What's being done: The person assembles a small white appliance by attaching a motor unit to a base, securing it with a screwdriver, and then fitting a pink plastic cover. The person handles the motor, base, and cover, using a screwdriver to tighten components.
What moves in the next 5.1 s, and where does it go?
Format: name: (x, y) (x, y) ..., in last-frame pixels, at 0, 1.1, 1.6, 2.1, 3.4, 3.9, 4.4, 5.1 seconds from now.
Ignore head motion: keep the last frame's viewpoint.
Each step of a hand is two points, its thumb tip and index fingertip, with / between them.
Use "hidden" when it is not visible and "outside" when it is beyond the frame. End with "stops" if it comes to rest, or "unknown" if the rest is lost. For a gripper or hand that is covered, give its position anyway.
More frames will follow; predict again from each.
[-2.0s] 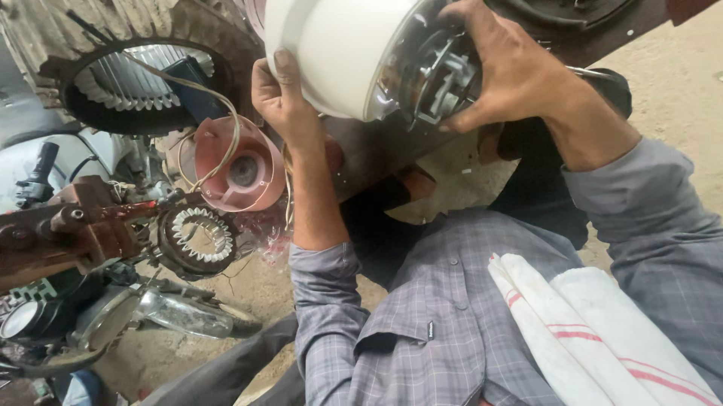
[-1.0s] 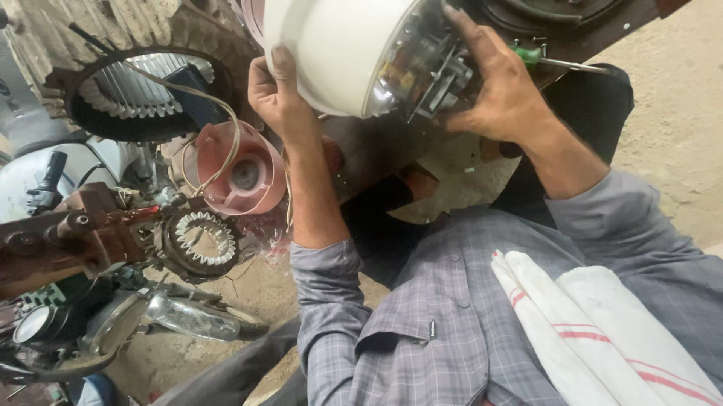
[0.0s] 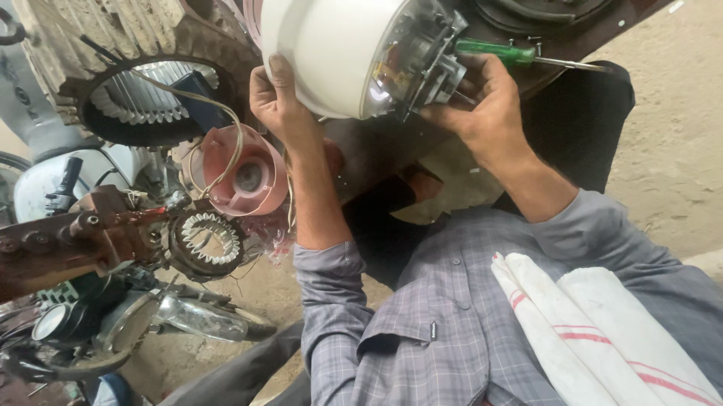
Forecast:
white appliance housing: (330, 52) (329, 57) (334, 54) (340, 58) (316, 60) (323, 64) (328, 57) (328, 60)
metal motor unit: (424, 65) (426, 64) (425, 63) (420, 63) (390, 44) (358, 47) (349, 40) (349, 41)
left hand: (274, 62)/(289, 75) (278, 63)/(292, 75) (282, 65)/(296, 78) (286, 69)/(301, 83) (263, 61)/(288, 71) (252, 67)/(280, 48) (252, 62)/(280, 44) (250, 60)/(281, 40)
right hand: (423, 109)/(450, 59) (415, 107)/(452, 49) (407, 101)/(444, 43) (402, 98)/(435, 43) (395, 90)/(414, 13) (403, 53)/(396, 21) unknown

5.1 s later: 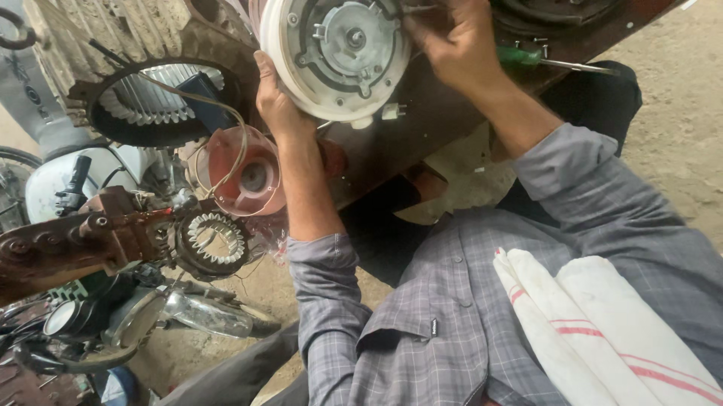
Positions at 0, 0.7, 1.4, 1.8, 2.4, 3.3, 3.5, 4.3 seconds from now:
white appliance housing: (331, 59) (335, 61) (331, 61) (325, 59) (319, 66) (347, 81) (359, 88) (366, 112)
metal motor unit: (352, 41) (356, 44) (345, 46) (348, 37) (336, 54) (374, 62) (381, 64) (377, 80)
left hand: (255, 57)/(286, 38) (260, 53)/(290, 40) (260, 53)/(287, 38) (255, 54)/(283, 43) (251, 57)/(278, 55) (264, 68)/(285, 61) (276, 80)/(294, 68) (349, 151)/(357, 135)
right hand: (410, 23)/(407, 3) (412, 39)/(403, 20) (396, 62)/(387, 14) (393, 70)/(395, 31) (373, 89)/(349, 26) unknown

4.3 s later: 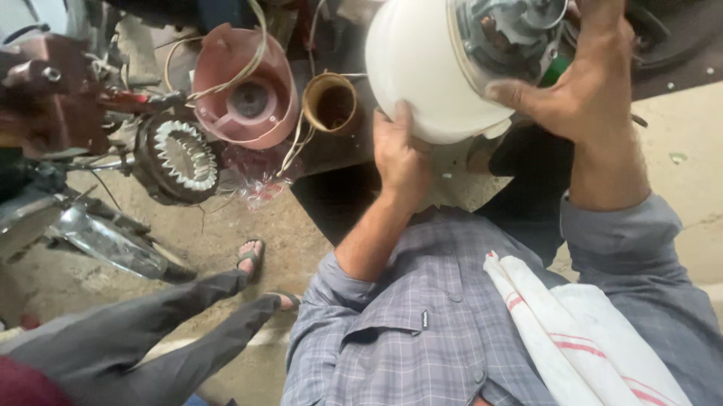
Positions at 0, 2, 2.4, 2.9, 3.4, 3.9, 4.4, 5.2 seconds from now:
metal motor unit: (511, 28) (452, 46) stops
pink plastic cover: (245, 88) (245, 88) (241, 84) (254, 81) (262, 85) (263, 69) (305, 118) (276, 39)
dark-handled pliers: hidden hidden hidden (608, 18) (608, 18) (608, 18) (608, 18) (571, 5)
right hand: (488, 96)/outside (589, 106)/(603, 73) (517, 131)/(537, 100) (506, 131)/(530, 111) (466, 154)/(480, 135) (463, 157)/(478, 140) (468, 160)/(482, 142) (592, 30)/(616, 10)

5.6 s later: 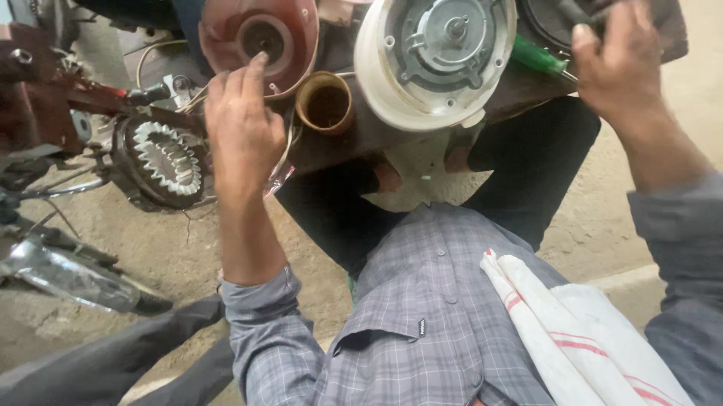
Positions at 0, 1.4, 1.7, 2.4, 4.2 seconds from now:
white appliance housing: (432, 59) (390, 85) (390, 81) (394, 63) (412, 58)
dark-handled pliers: (578, 14) (520, 64) (528, 36) outside hidden
left hand: (261, 107)/(255, 52) (476, 106)/(406, 28) (476, 101)/(410, 30) (474, 85)/(339, 16) (487, 78)/(372, 8)
right hand: (580, 42)/(592, 38) (591, 61)/(619, 51) unknown

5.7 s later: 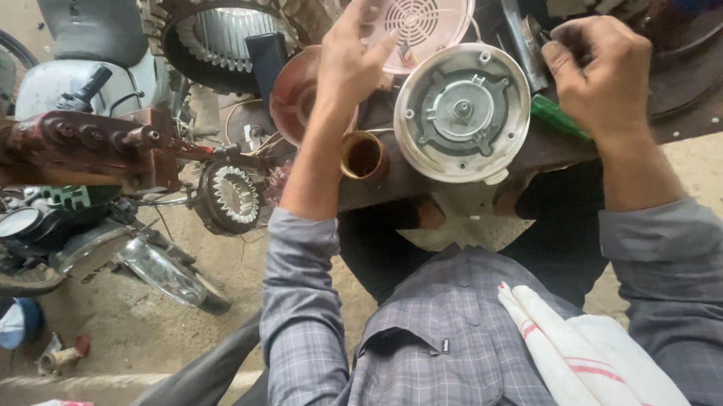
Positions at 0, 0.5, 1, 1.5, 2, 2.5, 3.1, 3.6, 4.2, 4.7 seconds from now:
pink plastic cover: (303, 96) (334, 92) (308, 96) (350, 118) (469, 163) (443, 231) (463, 142) (474, 116) (470, 117) (467, 114)
left hand: (391, 35)/outside (330, 101)/(308, 79) (340, 118)/(337, 116) (352, 178)/(354, 165) (447, 272)/(454, 264) (419, 273)/(360, 205) (394, 147)/(392, 107) (433, 84)/(433, 59) (425, 66)/(422, 61) (431, 69)/(431, 60)
right hand: (566, 57)/(567, 45) (581, 123)/(588, 112) (520, 154)/(537, 139) (512, 194)/(584, 136) (475, 224)/(512, 200) (475, 270)/(491, 237) (499, 191)/(508, 164) (518, 149)/(519, 145) (513, 153)/(494, 162) (513, 157)/(494, 172)

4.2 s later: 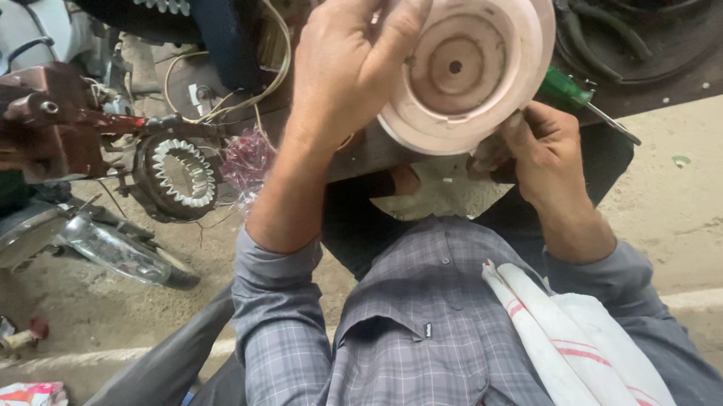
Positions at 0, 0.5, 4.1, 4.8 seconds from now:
white appliance housing: (446, 122) (446, 122) (401, 100) (412, 77)
pink plastic cover: (463, 65) (459, 62) (436, 95) outside
left hand: outside (426, 0)/outside (457, 148)/(365, 67) (471, 144)/(384, 74)
right hand: (516, 112)/(490, 121) (515, 115)/(488, 132) (435, 130)/(428, 44) (552, 72)/outside

